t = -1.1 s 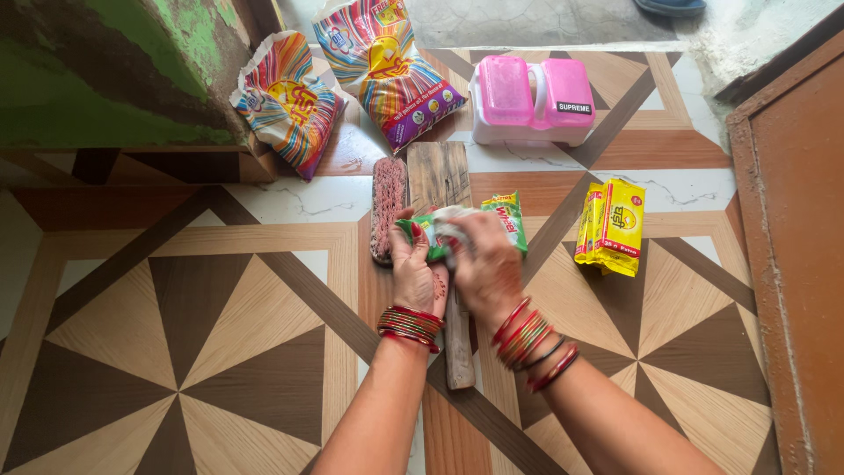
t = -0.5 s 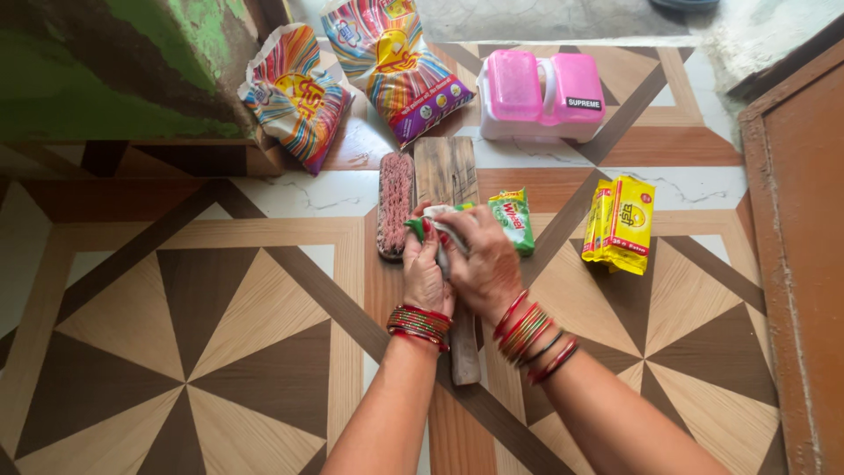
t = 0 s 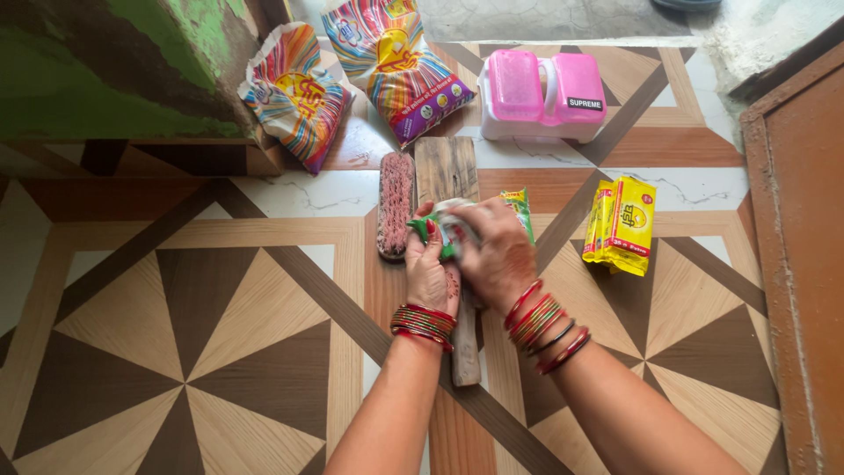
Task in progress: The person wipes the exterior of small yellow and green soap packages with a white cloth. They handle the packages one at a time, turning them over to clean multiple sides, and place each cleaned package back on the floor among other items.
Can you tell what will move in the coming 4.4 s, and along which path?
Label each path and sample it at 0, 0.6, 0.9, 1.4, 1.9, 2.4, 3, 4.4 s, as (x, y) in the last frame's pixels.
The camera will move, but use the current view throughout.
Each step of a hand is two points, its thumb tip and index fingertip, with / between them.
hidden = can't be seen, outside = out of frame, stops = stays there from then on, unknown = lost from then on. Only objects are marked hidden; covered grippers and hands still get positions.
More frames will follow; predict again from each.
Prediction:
green soap package: (433, 235) (449, 236) (447, 237) (443, 240) (471, 231) (460, 213) (457, 225) (460, 212)
white cloth: (454, 218) (478, 218) (468, 222) (463, 224) (507, 211) (460, 220) (477, 205) (507, 168)
left hand: (435, 223)/(432, 201) (439, 226)/(433, 203) (439, 224)/(435, 202) (436, 223)/(436, 204) (475, 229)/(451, 204) (461, 240)/(430, 189) (466, 242)/(436, 191) (464, 236)/(458, 200)
right hand: (461, 235)/(451, 210) (474, 219)/(475, 201) (468, 235)/(462, 208) (462, 240)/(455, 213) (508, 206)/(503, 187) (461, 242)/(447, 219) (479, 232)/(462, 208) (515, 174)/(504, 148)

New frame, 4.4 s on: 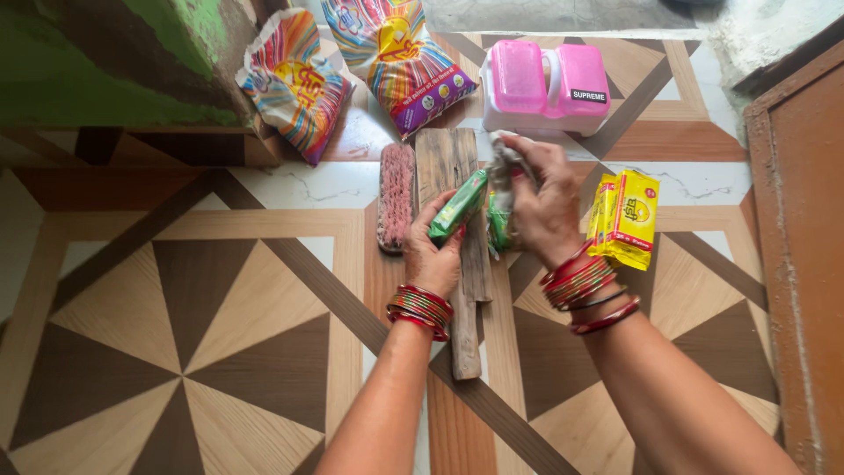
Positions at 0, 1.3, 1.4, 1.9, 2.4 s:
green soap package: (458, 206) (450, 218) stops
white cloth: (505, 161) (469, 175) (468, 173) (469, 175) (464, 199)
left hand: (462, 230)/(455, 194) (438, 211)/(448, 207) (438, 213)/(447, 209) (443, 212)/(447, 201) (446, 212)/(446, 199)
right hand: (513, 167)/(502, 141) (475, 194)/(466, 179) (476, 189)/(467, 175) (478, 192)/(469, 176) (474, 227)/(465, 203)

